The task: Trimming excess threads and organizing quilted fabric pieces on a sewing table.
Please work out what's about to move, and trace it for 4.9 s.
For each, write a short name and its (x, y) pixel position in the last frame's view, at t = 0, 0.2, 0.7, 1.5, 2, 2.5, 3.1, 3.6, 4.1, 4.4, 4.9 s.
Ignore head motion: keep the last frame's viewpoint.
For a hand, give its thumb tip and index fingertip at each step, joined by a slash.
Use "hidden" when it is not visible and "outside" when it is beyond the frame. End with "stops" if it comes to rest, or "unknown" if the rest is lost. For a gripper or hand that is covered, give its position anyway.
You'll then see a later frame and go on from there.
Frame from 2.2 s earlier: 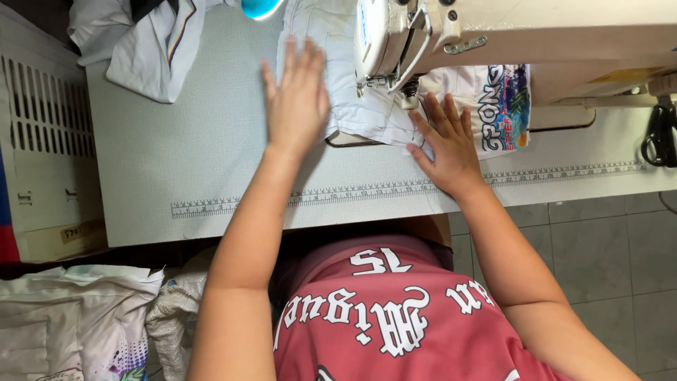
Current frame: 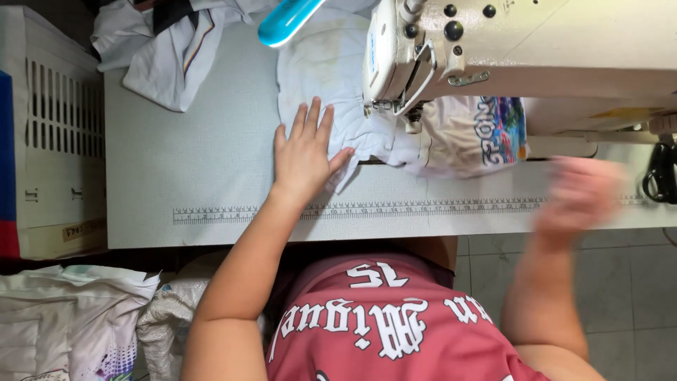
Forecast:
white quilted fabric piece with colorful print: (365, 122) (354, 117) (347, 121) (334, 111) (330, 110) (344, 119) (343, 132) (316, 115) (312, 109) (312, 113) (318, 115)
left hand: (349, 147)/(328, 103) (342, 157)/(322, 118) (332, 96)/(342, 67) (312, 97)/(321, 66) (318, 105)/(320, 69) (336, 135)/(342, 106) (337, 120)/(336, 91) (358, 128)/(359, 92) (366, 141)/(362, 93) (365, 140)/(361, 91) (342, 136)/(347, 101)
right hand: (523, 177)/(507, 162) (448, 144)/(447, 123) (369, 142)/(391, 108) (367, 179)/(377, 138) (364, 150)/(387, 106) (378, 142)/(385, 109) (374, 143)/(385, 110) (368, 147)/(386, 110) (371, 151)/(390, 112) stops

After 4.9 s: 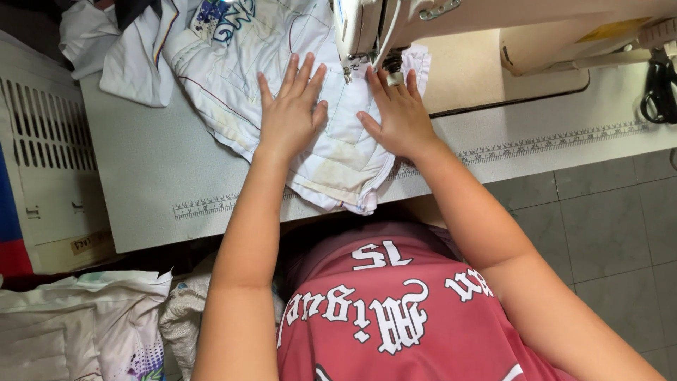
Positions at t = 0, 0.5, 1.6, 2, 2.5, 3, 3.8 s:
white quilted fabric piece with colorful print: (296, 85) (291, 93) (299, 93) (299, 94) (297, 93) (298, 84) (291, 71)
left hand: (325, 102)/(324, 65) (314, 105)/(306, 67) (309, 104)/(304, 65) (306, 103)/(303, 64) (305, 103)/(303, 64) (300, 93)/(297, 54) (285, 60)/(277, 24)
right hand: (358, 114)/(369, 69) (366, 153)/(382, 98) (366, 199)/(362, 159) (366, 199)/(361, 159) (366, 198)/(362, 158) (364, 184)/(360, 145) (373, 129)/(363, 95)

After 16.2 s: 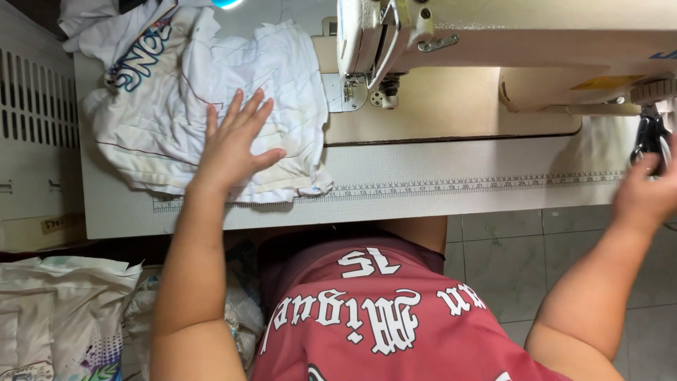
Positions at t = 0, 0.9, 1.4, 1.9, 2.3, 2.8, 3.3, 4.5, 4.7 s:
white quilted fabric piece with colorful print: (212, 111) (208, 115) (220, 112) (221, 111) (224, 111) (209, 120) (203, 125) (214, 119) (206, 117)
black-handled scissors: hidden (653, 133) (645, 140) (617, 248) (566, 258) (375, 164) (355, 156) (490, 225) (409, 218)
left hand: (285, 153)/(273, 99) (295, 133)/(297, 132) (293, 131)/(295, 130) (292, 115)/(294, 115) (286, 116)/(286, 115) (285, 124)/(286, 118) (281, 109)/(282, 112) (324, 133)/(304, 121) (280, 123)/(276, 119)

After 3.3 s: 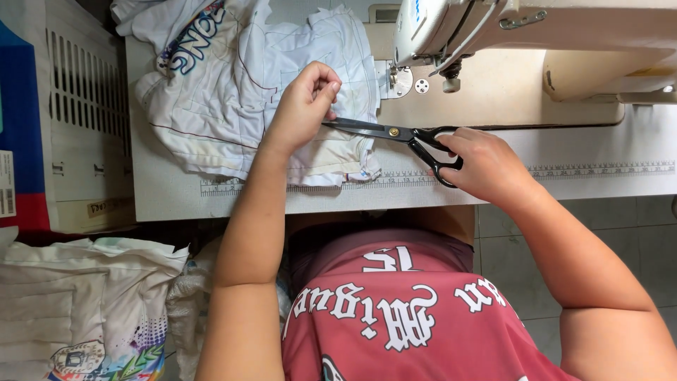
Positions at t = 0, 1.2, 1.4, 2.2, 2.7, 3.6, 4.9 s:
white quilted fabric piece with colorful print: (259, 101) (264, 98) (260, 93) (255, 86) (249, 96) (240, 130) (257, 158)
black-handled scissors: (404, 135) (536, 207) (454, 199) (383, 181) (403, 177) (497, 102) (502, 117)
left hand: (336, 85)/(337, 89) (370, 113)/(351, 101) (330, 101)/(326, 98) (289, 111)/(284, 89) (259, 103)/(272, 92) (208, 159)/(204, 118) (224, 108)/(184, 78)
right hand: (445, 170)/(439, 142) (558, 255)/(549, 234) (463, 241)/(462, 217) (386, 211)/(387, 214) (416, 221)/(421, 197) (506, 139)/(520, 117) (320, 195)/(324, 139)

